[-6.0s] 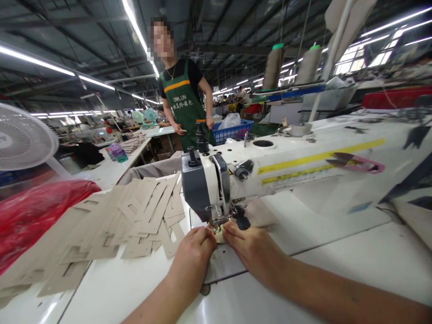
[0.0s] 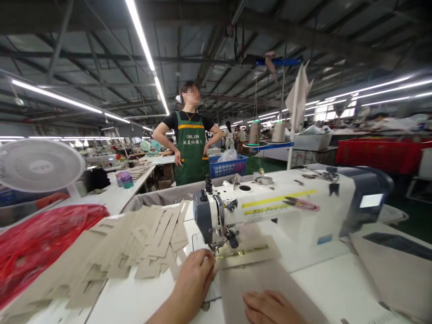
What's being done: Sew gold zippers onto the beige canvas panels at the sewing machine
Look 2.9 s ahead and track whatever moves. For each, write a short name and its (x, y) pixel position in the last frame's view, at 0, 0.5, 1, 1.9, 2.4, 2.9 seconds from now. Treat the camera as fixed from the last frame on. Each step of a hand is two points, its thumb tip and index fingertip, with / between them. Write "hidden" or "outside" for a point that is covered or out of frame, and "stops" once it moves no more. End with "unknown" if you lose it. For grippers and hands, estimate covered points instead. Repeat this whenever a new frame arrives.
beige canvas panel with gold zipper: (258, 274) (255, 261) (257, 260) (254, 258) stops
left hand: (214, 267)/(218, 267) (210, 258)/(214, 264) (217, 262)/(219, 266) (215, 260)/(218, 267) stops

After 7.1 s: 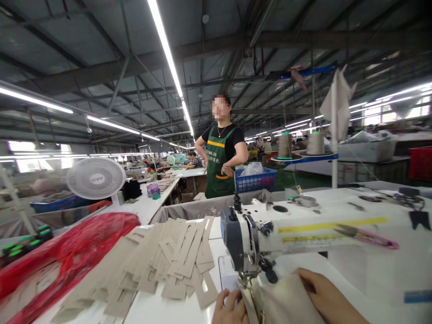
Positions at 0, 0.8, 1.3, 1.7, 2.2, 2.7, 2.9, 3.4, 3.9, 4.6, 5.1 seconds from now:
beige canvas panel with gold zipper: (283, 304) outside outside outside outside outside outside (290, 323) (285, 318) (290, 309) (290, 308)
right hand: (297, 287)/(294, 291) (283, 284)/(275, 279) (270, 314)/(251, 290) (264, 303)/(247, 291) (267, 316)/(253, 300) (264, 306)/(254, 296) (260, 298)/(254, 296) (259, 294)/(252, 293) (258, 287)/(253, 284) outside outside

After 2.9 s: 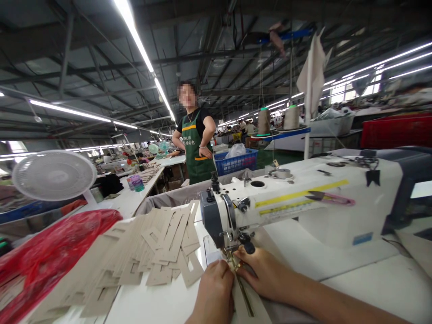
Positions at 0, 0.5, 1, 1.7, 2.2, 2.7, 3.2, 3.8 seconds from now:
beige canvas panel with gold zipper: (266, 286) (265, 284) (262, 280) (265, 273) (266, 272) (261, 258) (257, 253) (254, 249)
left hand: (227, 284)/(237, 280) (232, 287)/(242, 277) (231, 282)/(239, 276) (231, 311)/(245, 292) (237, 297)/(245, 299) (229, 279)/(238, 279) (225, 276)/(233, 274) (231, 267)/(234, 269)
right hand: (241, 268)/(235, 268) (239, 265)/(233, 266) (239, 259)/(234, 257) (260, 321)/(238, 300) (262, 318)/(239, 302) (246, 287)/(232, 280) (238, 275)/(225, 266) (234, 262)/(226, 267)

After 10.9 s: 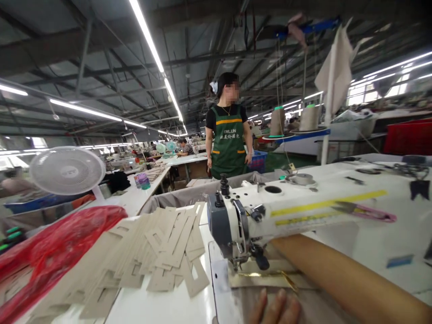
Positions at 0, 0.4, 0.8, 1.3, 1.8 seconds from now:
beige canvas panel with gold zipper: hidden hidden (291, 292) (286, 286) (286, 285)

